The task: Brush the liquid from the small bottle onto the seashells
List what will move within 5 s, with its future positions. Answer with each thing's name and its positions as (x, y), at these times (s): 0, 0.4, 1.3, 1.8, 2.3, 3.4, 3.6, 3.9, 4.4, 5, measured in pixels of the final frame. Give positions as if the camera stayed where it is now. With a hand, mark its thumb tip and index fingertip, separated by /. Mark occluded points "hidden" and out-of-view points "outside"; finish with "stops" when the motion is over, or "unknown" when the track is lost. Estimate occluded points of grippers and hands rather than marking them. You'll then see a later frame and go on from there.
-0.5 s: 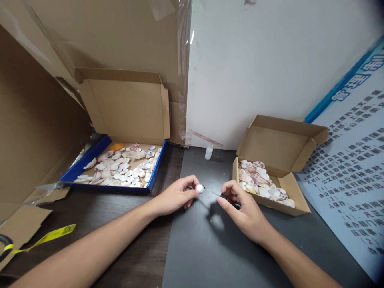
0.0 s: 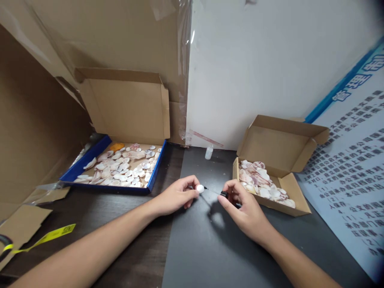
small white seashell: (200, 189) (200, 189) (199, 187) (196, 180) hidden hidden hidden hidden hidden hidden
black-capped applicator brush: (218, 193) (219, 193) (218, 193) (218, 191) (228, 140) (228, 145) (227, 144) (227, 144) (229, 147) (231, 146)
small clear bottle: (209, 152) (209, 152) (209, 152) (209, 152) (208, 151) (218, 158) stops
left hand: (202, 192)/(198, 192) (202, 193)/(198, 192) (203, 189)/(198, 191) (197, 178)/(195, 177) (210, 156)/(209, 154) (217, 165)/(216, 162) (218, 165)/(216, 161) stops
right hand: (220, 197)/(224, 196) (220, 196)/(222, 192) (220, 198)/(222, 194) (222, 194)/(222, 191) (233, 142)/(231, 138) (232, 145)/(224, 139) (231, 144)/(222, 138) (228, 145)/(222, 140) (227, 146)/(233, 151) (231, 146)/(232, 141)

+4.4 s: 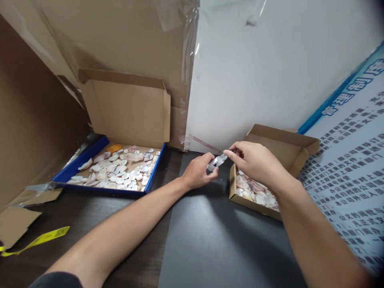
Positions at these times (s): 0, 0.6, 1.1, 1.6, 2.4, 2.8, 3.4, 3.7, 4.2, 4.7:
right hand: (226, 152)/(231, 157) (230, 152)/(230, 147) (233, 155)/(230, 151) (234, 153)/(227, 147) (228, 159)/(228, 155) (231, 151)/(222, 146) (231, 149)/(229, 147) (231, 151)/(228, 148) (231, 154)/(228, 149) (228, 149)/(219, 142)

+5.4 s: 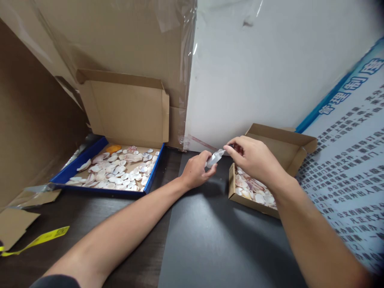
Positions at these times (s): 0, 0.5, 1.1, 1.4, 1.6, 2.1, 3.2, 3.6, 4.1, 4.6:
black-capped applicator brush: (227, 149) (228, 152) (228, 149) (226, 149) (225, 148) (221, 149) (230, 148) (231, 144) (225, 149) (218, 151)
small clear bottle: (214, 159) (212, 158) (212, 157) (214, 160) (216, 161) (215, 163) (204, 158) (207, 159) (208, 162) (210, 166)
left hand: (215, 165)/(212, 161) (213, 163)/(208, 160) (213, 163)/(208, 160) (215, 166)/(211, 162) (217, 169)/(213, 164) (214, 170)/(213, 168) (204, 164)/(203, 163) (207, 163)/(203, 166) (209, 163)/(205, 169) (210, 167)/(206, 171)
right hand: (226, 148)/(227, 151) (223, 155)/(232, 155) (226, 151)/(224, 146) (228, 150)/(222, 145) (229, 151)/(220, 145) (229, 150)/(216, 149) (234, 149)/(229, 145) (236, 144)/(230, 142) (227, 151)/(220, 143) (220, 154)/(215, 150)

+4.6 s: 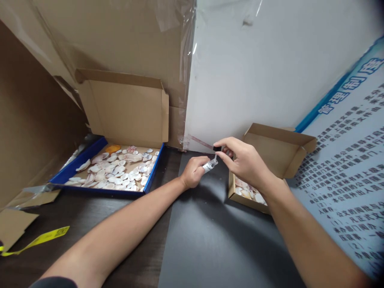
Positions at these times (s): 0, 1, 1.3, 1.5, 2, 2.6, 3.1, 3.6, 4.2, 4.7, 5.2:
black-capped applicator brush: (217, 151) (219, 151) (218, 150) (219, 150) (220, 149) (218, 148) (217, 149) (223, 149) stops
left hand: (209, 167)/(205, 171) (211, 166)/(205, 167) (212, 168)/(209, 166) (212, 168)/(210, 166) (214, 169)/(207, 166) stops
right hand: (219, 153)/(215, 149) (221, 154)/(217, 150) (221, 153)/(212, 147) (222, 152)/(213, 145) (221, 151)/(213, 144) (224, 151)/(213, 146) (223, 151)/(212, 145) (219, 150)/(220, 151) (221, 150)/(220, 152) (224, 148)/(225, 155) (227, 152)/(222, 148)

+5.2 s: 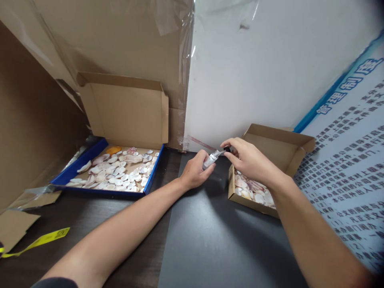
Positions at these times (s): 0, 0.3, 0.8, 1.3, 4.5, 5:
black-capped applicator brush: (225, 150) (223, 149) (226, 147) (226, 149) (206, 183) (206, 181)
small clear bottle: (211, 160) (210, 160) (209, 161) (202, 158) stops
left hand: (214, 165)/(206, 164) (213, 166)/(207, 161) (207, 167)/(209, 164) (201, 162)/(201, 162) (213, 189)/(210, 199) (212, 189)/(208, 200)
right hand: (226, 153)/(221, 149) (224, 151)/(218, 149) (230, 145)/(223, 141) (226, 149)/(225, 148) unknown

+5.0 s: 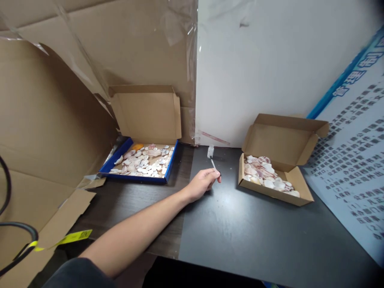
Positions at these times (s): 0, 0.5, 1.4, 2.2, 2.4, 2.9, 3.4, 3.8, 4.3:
black-capped applicator brush: (215, 166) (212, 164) (219, 172) (215, 178) (215, 178) (217, 178) (218, 177) (216, 178) (220, 177)
left hand: (221, 173)/(218, 182) (217, 169)/(215, 177) (206, 173)/(202, 171) (208, 174)/(202, 175) (208, 174)/(203, 175) stops

